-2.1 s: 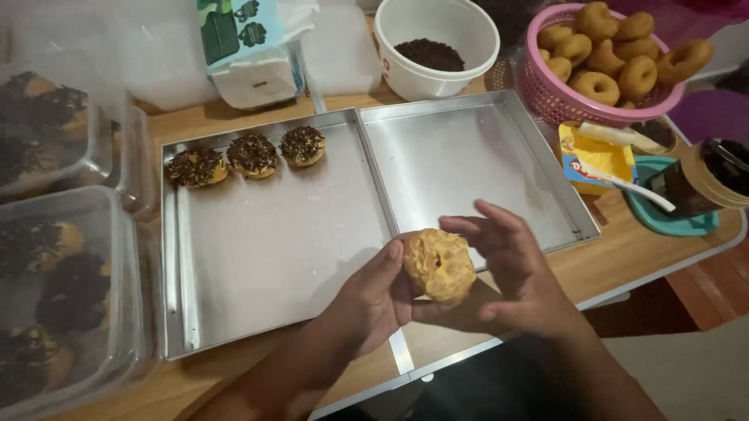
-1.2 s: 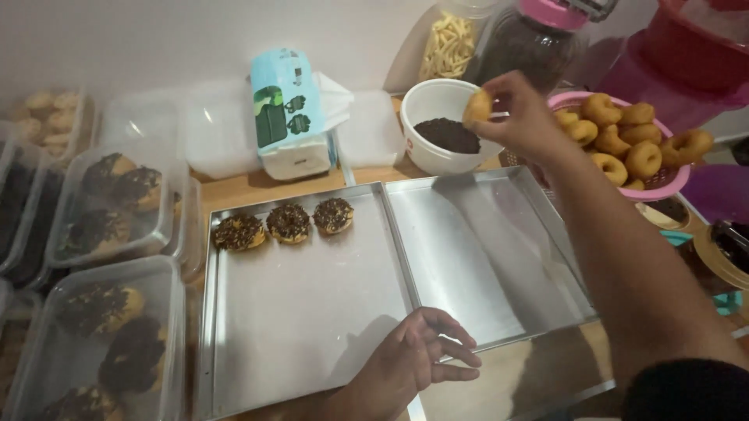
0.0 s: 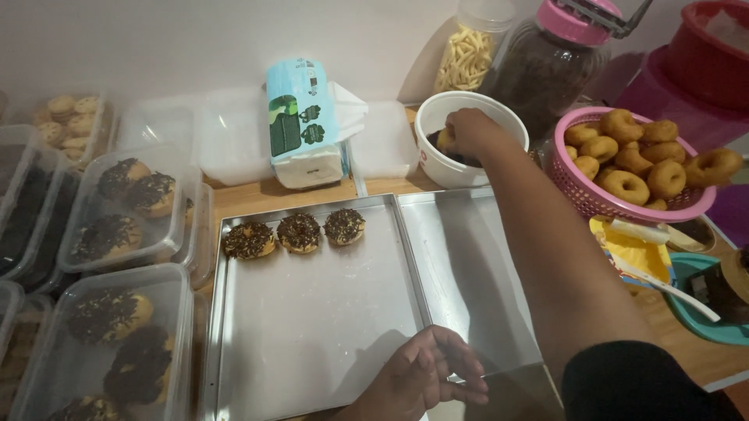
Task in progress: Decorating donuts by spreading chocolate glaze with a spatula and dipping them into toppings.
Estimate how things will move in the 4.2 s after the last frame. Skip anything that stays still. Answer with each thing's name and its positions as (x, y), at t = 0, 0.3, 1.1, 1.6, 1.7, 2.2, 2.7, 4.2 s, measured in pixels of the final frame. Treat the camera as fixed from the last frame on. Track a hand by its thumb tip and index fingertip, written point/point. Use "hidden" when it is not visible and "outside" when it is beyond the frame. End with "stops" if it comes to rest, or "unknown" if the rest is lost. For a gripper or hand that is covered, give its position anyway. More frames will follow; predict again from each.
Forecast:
buttered donut with chocolate sprinkles: (446, 141) (436, 136) (460, 113) (480, 114) (483, 105) (389, 184) (381, 236) (375, 226)
left hand: (427, 353)/(464, 357) (425, 355)/(464, 354) (427, 357)/(464, 358) (424, 365)/(464, 365) (428, 369)/(467, 371) outside outside outside
right hand: (450, 147)/(452, 139) (435, 137)/(433, 130) (468, 112)/(466, 107) (498, 100)/(469, 109) (504, 96)/(473, 101) (405, 202)/(386, 170) (382, 260)/(385, 221) (371, 255)/(376, 175)

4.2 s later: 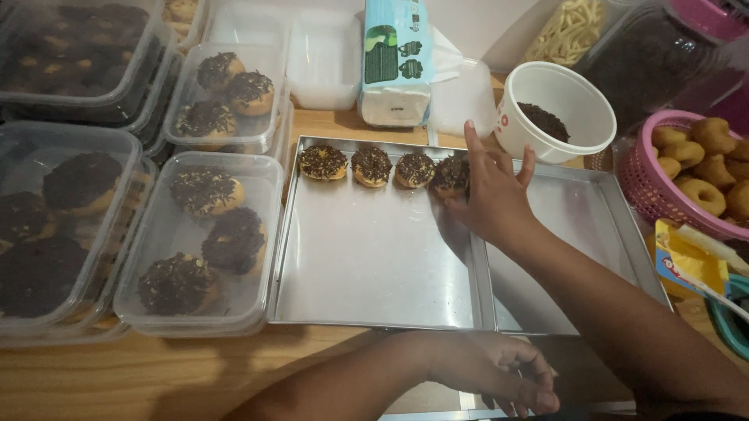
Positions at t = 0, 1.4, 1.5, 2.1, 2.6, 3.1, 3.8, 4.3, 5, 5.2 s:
ring donut with chocolate glaze: (717, 136) (717, 136) (717, 136) (740, 117) (643, 262) (537, 316) (518, 282) (493, 284) (488, 300) (493, 302)
left hand: (557, 399)/(548, 397) (543, 417)/(550, 407) (545, 417)/(552, 407) (554, 410)/(550, 400) (537, 331)/(529, 319) (560, 361)/(537, 286) (545, 321)/(502, 256) (519, 317)/(480, 252) (516, 342)/(478, 266) (516, 346)/(483, 268)
right hand: (443, 203)/(469, 124) outside outside (734, 132)/(735, 138) (694, 279)/(637, 253) (575, 321)/(549, 306) (568, 312)/(597, 276) outside outside outside

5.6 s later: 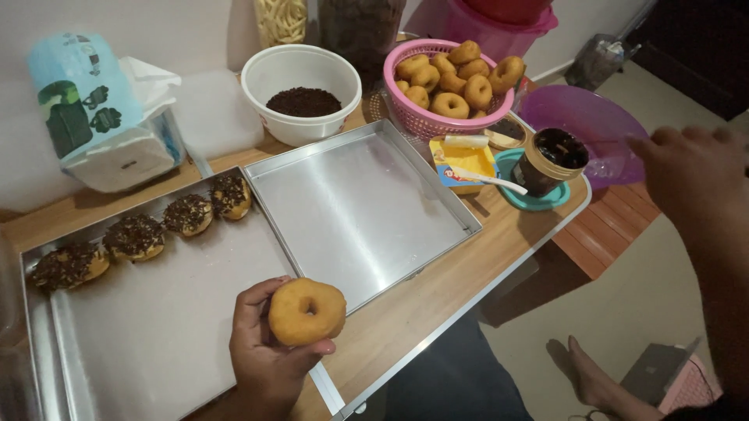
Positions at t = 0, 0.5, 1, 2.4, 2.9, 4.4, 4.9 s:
ring donut with chocolate glaze: (307, 311) (308, 309) (309, 307) (311, 304) (326, 303) (499, 211) (514, 197)
metal spreading knife: (606, 141) (599, 140) (590, 151) (594, 150) (611, 159) (601, 171) (609, 167)
left hand: (331, 349)/(283, 285) (334, 344)/(283, 283) (332, 342)/(283, 281) (337, 338)/(287, 280) (356, 337)/(301, 279) (523, 231)/(479, 197) (536, 216)/(501, 181)
right hand: (652, 161)/(631, 135) (633, 162)/(629, 148) (628, 158)/(624, 154) (629, 131)/(618, 142) (632, 164)/(624, 170) (601, 183)/(596, 198) (611, 184)/(618, 201)

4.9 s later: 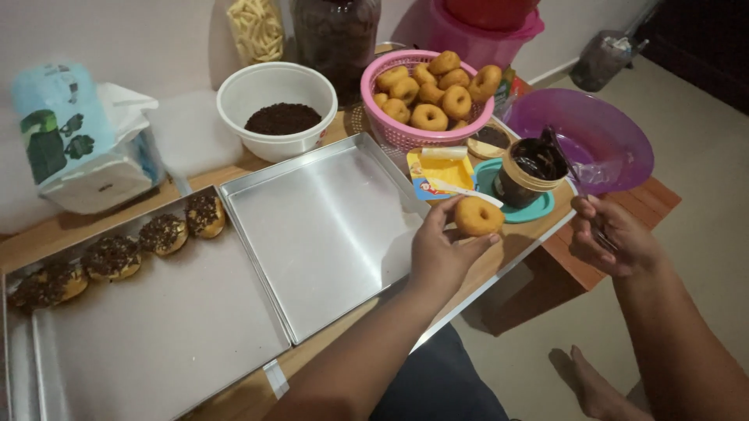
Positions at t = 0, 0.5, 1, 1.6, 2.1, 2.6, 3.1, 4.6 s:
ring donut with chocolate glaze: (479, 216) (417, 235) (247, 263) (177, 291) (190, 306) (212, 301) (193, 303) (169, 292)
metal spreading knife: (575, 185) (476, 241) (338, 239) (265, 224) (283, 232) (274, 245) (279, 232) (249, 272)
left hand: (499, 237)/(467, 199) (434, 264)/(403, 210) (267, 295)/(227, 233) (198, 326)/(158, 258) (182, 348)/(177, 275) (219, 339)/(199, 277) (156, 338)/(196, 272) (113, 321)/(187, 269)
right hand: (587, 198)/(592, 217) (500, 252)/(512, 283) (369, 240)/(375, 258) (276, 202)/(304, 218) (292, 201)/(324, 221) (279, 218)/(316, 236) (287, 242)/(310, 220) (267, 245)/(255, 254)

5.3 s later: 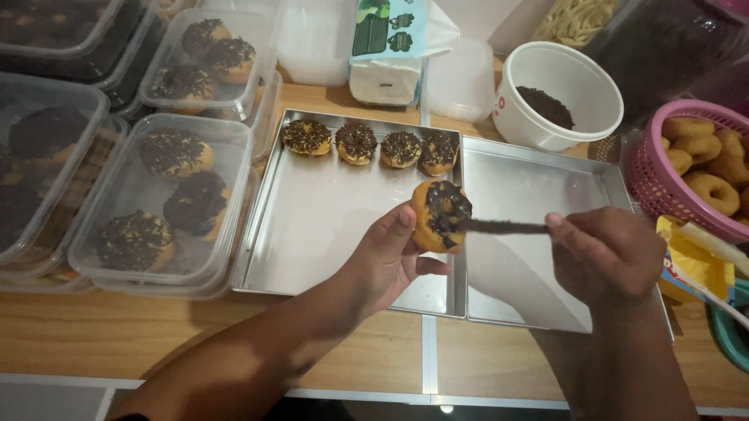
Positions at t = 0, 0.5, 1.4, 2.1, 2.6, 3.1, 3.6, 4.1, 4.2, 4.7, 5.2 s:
ring donut with chocolate glaze: (440, 215) (450, 222) (445, 211) (429, 194) (429, 198) (433, 203) (436, 206) (445, 219) (446, 218) (444, 213) (430, 216)
metal spreading knife: (524, 227) (527, 212) (514, 209) (502, 210) (492, 205) (488, 207) (488, 210) (494, 209) (503, 203) (500, 218) (509, 212)
left hand: (406, 211)/(449, 205) (417, 218)/(455, 213) (419, 214)/(449, 191) (421, 216)/(405, 184) (431, 223)/(402, 190) (438, 230)/(408, 192) (444, 233)/(412, 193) (447, 237)/(432, 196) (441, 235)/(442, 191) (435, 224)/(439, 184) (405, 221)/(442, 181)
right hand: (556, 219)/(553, 222) (556, 207)/(557, 214) (541, 211)/(546, 214) (537, 212)/(528, 212) (516, 209)/(521, 213) (509, 211)/(513, 216) (510, 213)/(515, 218) (527, 208)/(519, 211) (528, 203)/(529, 211) (536, 212)/(526, 219) (539, 207)/(536, 214)

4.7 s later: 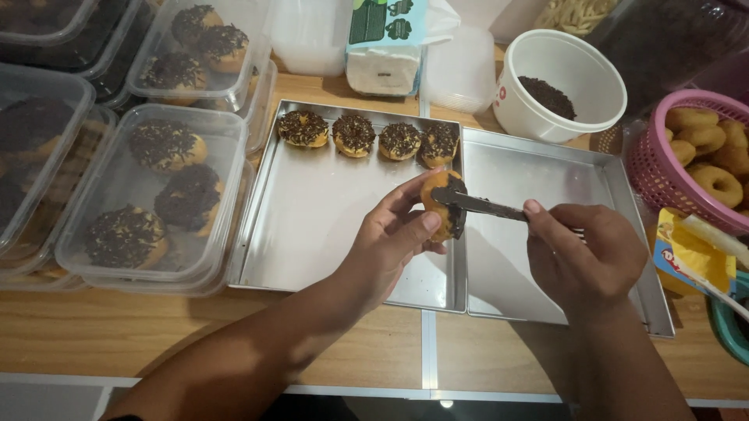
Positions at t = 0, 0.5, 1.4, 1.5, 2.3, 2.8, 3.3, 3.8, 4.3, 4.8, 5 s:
ring donut with chocolate glaze: (444, 206) (429, 208) (452, 260) (450, 259) (448, 238) (446, 237) (446, 236) (435, 208) (455, 233) (441, 213) (439, 206)
metal spreading knife: (501, 210) (510, 204) (516, 238) (523, 241) (521, 220) (540, 217) (535, 217) (518, 220) (519, 202) stops
left hand: (434, 217)/(439, 175) (404, 214)/(441, 173) (431, 234)/(472, 260) (428, 233)/(469, 265) (420, 218)/(468, 220) (417, 220)/(468, 221) (416, 220)/(462, 213) (402, 201)/(455, 190) (424, 229)/(474, 211) (411, 211)/(457, 191) (414, 211)/(449, 181)
right hand: (538, 204)/(528, 211) (542, 199)/(538, 206) (554, 215)/(535, 220) (566, 212)/(542, 224) (559, 200)/(547, 209) (593, 199)/(570, 211) (587, 197)/(563, 211) (567, 203)/(546, 209) (563, 190)/(546, 196) (566, 196)/(543, 202) (565, 192)/(542, 201)

